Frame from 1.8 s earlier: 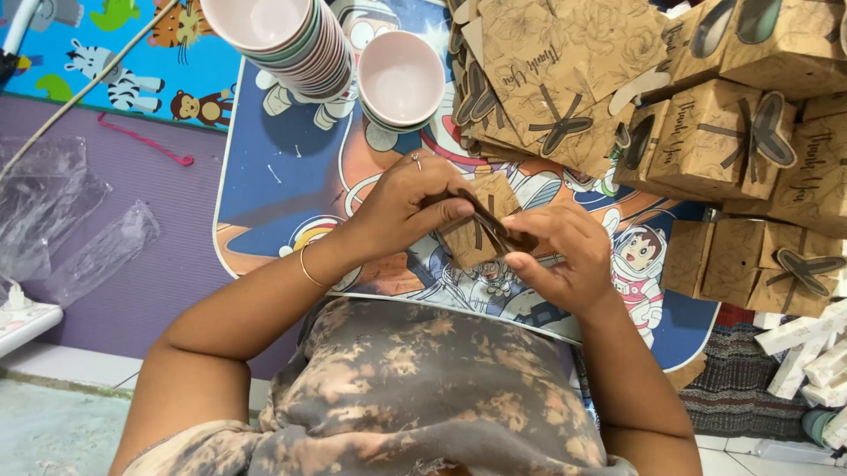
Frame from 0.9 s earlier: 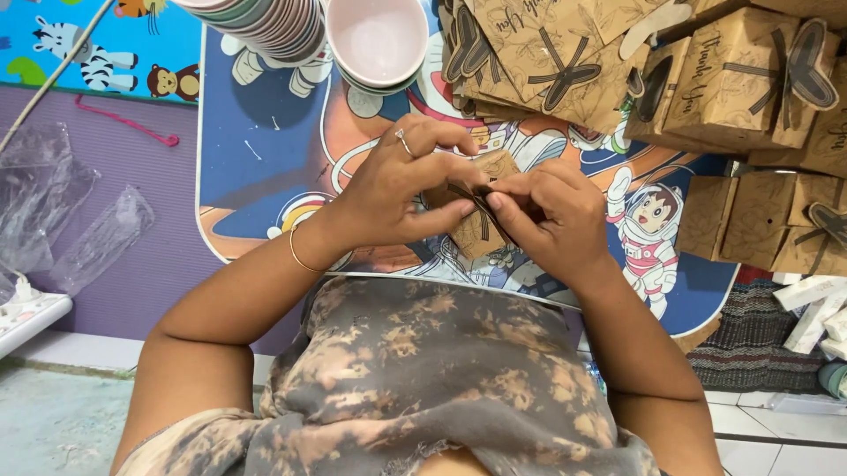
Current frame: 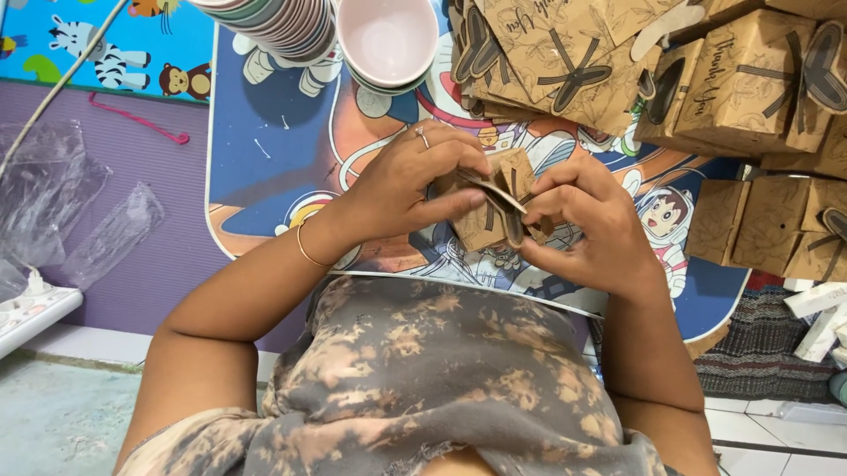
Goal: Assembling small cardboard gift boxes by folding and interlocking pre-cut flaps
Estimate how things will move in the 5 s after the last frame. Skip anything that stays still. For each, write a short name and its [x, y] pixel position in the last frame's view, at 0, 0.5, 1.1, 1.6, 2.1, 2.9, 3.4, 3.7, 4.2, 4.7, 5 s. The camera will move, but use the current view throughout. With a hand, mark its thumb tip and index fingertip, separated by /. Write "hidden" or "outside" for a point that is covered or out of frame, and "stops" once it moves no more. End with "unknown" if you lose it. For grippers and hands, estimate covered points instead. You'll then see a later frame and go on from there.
brown cardboard gift box with bow top: [490, 201] [488, 198] [483, 209] [484, 216] [485, 219] [491, 211] [490, 204] [488, 203] [488, 207] [488, 202] [488, 199]
left hand: [485, 199]/[488, 172] [477, 169]/[488, 163] [484, 185]/[487, 162] [482, 192]/[491, 182] [475, 203]/[486, 216] [481, 197]/[473, 199] [493, 217]/[480, 199] [470, 202]/[487, 200] [476, 207]/[486, 209] [474, 196]/[481, 199] [475, 192]/[482, 198]
right hand: [514, 233]/[528, 218] [525, 219]/[525, 214] [507, 244]/[519, 198] [512, 209]/[519, 212] [510, 208]/[521, 213] [513, 206]/[523, 221] [511, 207]/[515, 216] [520, 205]/[510, 192] [511, 208]/[498, 196] [513, 202]/[498, 195] [515, 199]/[499, 193]

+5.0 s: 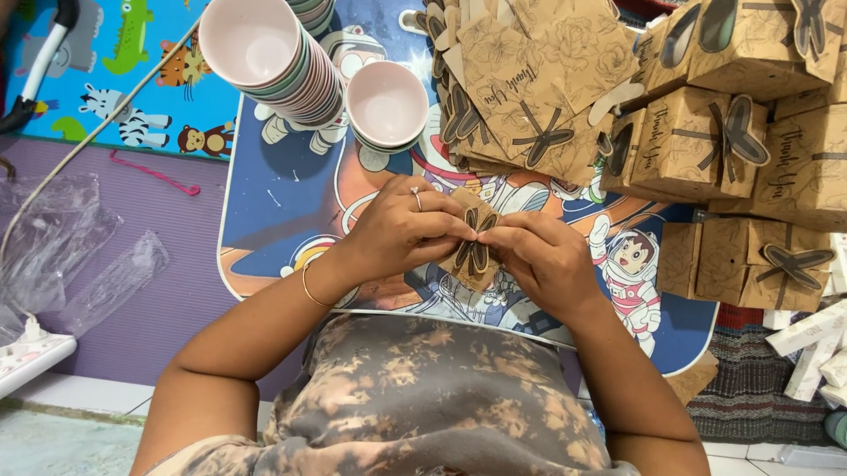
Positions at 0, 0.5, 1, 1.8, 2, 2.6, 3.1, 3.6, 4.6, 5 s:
left hand: [461, 233]/[468, 238] [462, 230]/[466, 234] [461, 230]/[466, 213] [465, 227]/[455, 228] [464, 224]/[456, 225] [463, 224]/[455, 225] [465, 224]/[457, 225] [475, 236]/[466, 231] [476, 261]/[470, 243] [474, 248]/[485, 210]
right hand: [497, 239]/[483, 234] [495, 236]/[483, 235] [495, 234]/[484, 233] [493, 235]/[482, 232] [489, 237]/[480, 234] [492, 235]/[483, 234] [488, 237]/[477, 240] [482, 253]/[482, 244] [506, 228]/[513, 225] [513, 222]/[518, 211]

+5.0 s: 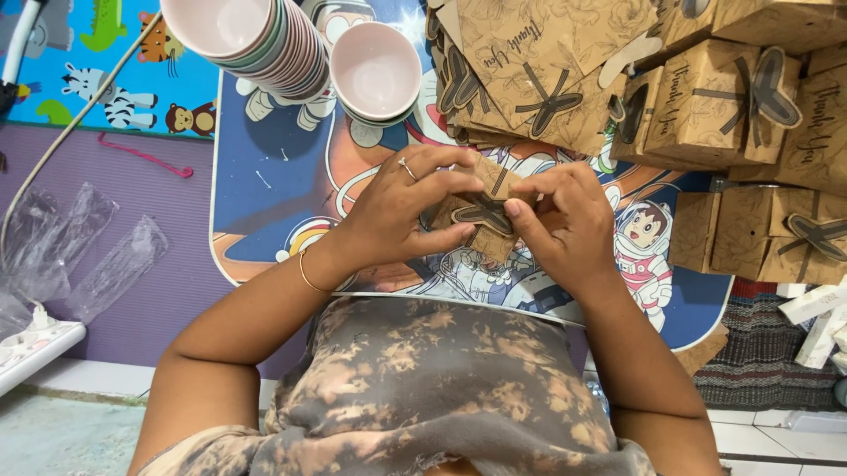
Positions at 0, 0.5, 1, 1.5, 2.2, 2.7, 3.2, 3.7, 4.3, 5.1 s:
left hand: [473, 228]/[484, 186] [470, 259]/[491, 162] [475, 256]/[483, 151] [477, 254]/[480, 157] [474, 244]/[479, 162] [471, 252]/[474, 158] [472, 256]/[475, 153] [473, 250]/[480, 165] [462, 206]/[462, 198] [463, 207]/[453, 206]
right hand: [515, 198]/[520, 186] [511, 200]/[512, 172] [475, 268]/[502, 168] [479, 252]/[500, 169] [482, 254]/[488, 182] [482, 254]/[513, 165] [476, 256]/[518, 167] [484, 239]/[510, 165] [489, 225]/[498, 204] [479, 227]/[482, 223]

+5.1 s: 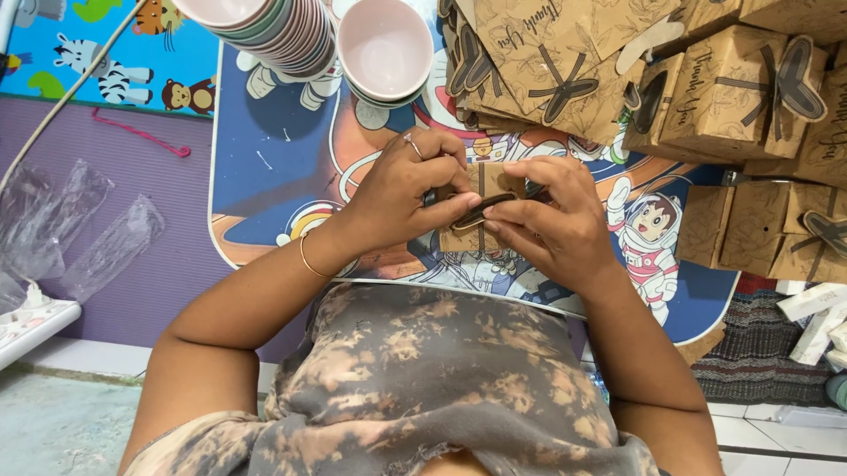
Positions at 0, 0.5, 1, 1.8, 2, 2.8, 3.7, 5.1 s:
brown cardboard gift box with bow top: [482, 208] [482, 209] [482, 210] [483, 210] [483, 210] [482, 211] [485, 209] [515, 191]
left hand: [473, 195]/[462, 194] [475, 200]/[469, 189] [471, 192]/[472, 178] [472, 191]/[471, 179] [472, 190]/[471, 180] [473, 192]/[472, 183] [473, 190]/[472, 180] [482, 253]/[492, 130]
right hand: [488, 216]/[491, 213] [498, 223]/[508, 192] [501, 220]/[508, 184] [501, 217]/[508, 184] [502, 217]/[509, 185] [500, 216]/[506, 185] [483, 257]/[495, 167] [497, 242]/[554, 149]

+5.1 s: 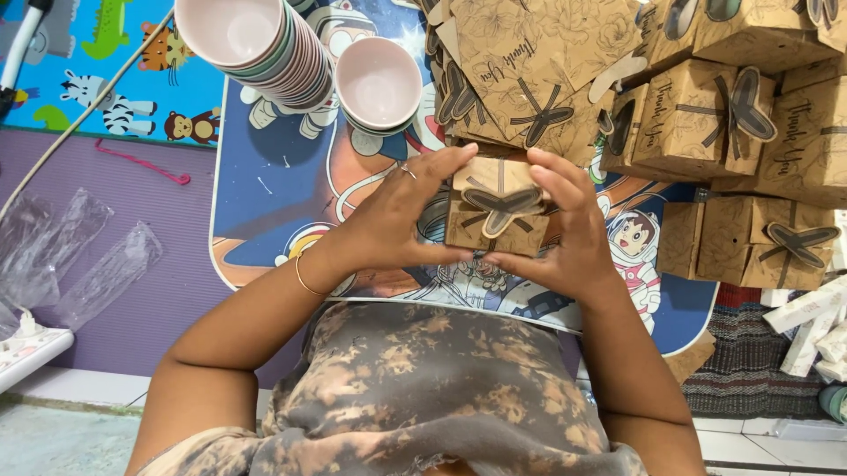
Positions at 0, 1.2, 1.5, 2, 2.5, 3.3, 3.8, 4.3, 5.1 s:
brown cardboard gift box with bow top: [498, 208] [610, 157] [769, 129] [773, 112] [773, 115] [759, 113] stops
flat brown "Thank You" box blank: [543, 63] [543, 63] [543, 63] [543, 63] [543, 63] [543, 63] [541, 54] [533, 76] [508, 115]
left hand: [470, 266]/[474, 152] [453, 218]/[442, 119] [454, 217]/[444, 124] [455, 218]/[451, 129] [459, 215]/[457, 132] [465, 223]/[481, 202] [462, 226]/[474, 208] [460, 224]/[468, 203] [455, 211]/[474, 164]
right hand: [484, 256]/[531, 168] [590, 206]/[615, 209] [713, 173]/[759, 174] [700, 156]/[725, 132] [696, 170]/[738, 147] [550, 185]/[554, 166] [508, 189]/[537, 128] [498, 203]/[500, 176] [485, 214]/[487, 188]

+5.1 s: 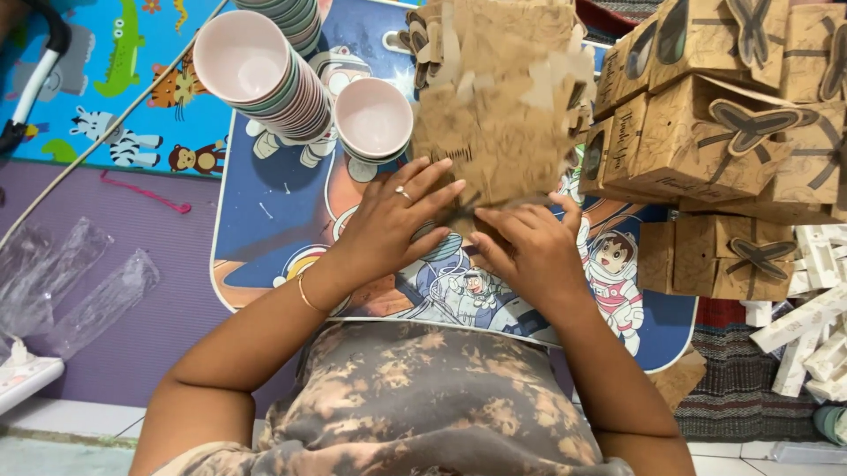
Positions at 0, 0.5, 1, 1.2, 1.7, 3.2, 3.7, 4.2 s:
flat brown "Thank You" box blank: [492, 145] [487, 200] [492, 204] [496, 202] [499, 224] [373, 237] [381, 237] [456, 222]
flat brown box blank with window cutout: hidden hidden hidden hidden [499, 159] [485, 202] [531, 122] [496, 92]
left hand: [447, 232]/[463, 189] [444, 235]/[457, 184] [440, 236]/[457, 181] [448, 235]/[455, 171] [442, 225]/[445, 214] [345, 165]/[377, 151] [351, 161]/[375, 150] [389, 172]/[385, 186]
right hand: [474, 235]/[475, 211] [505, 215]/[530, 163] [541, 204]/[593, 160] [559, 203]/[593, 171] [578, 213]/[612, 187] [488, 204]/[519, 113] [593, 70]/[600, 63] [640, 10]/outside

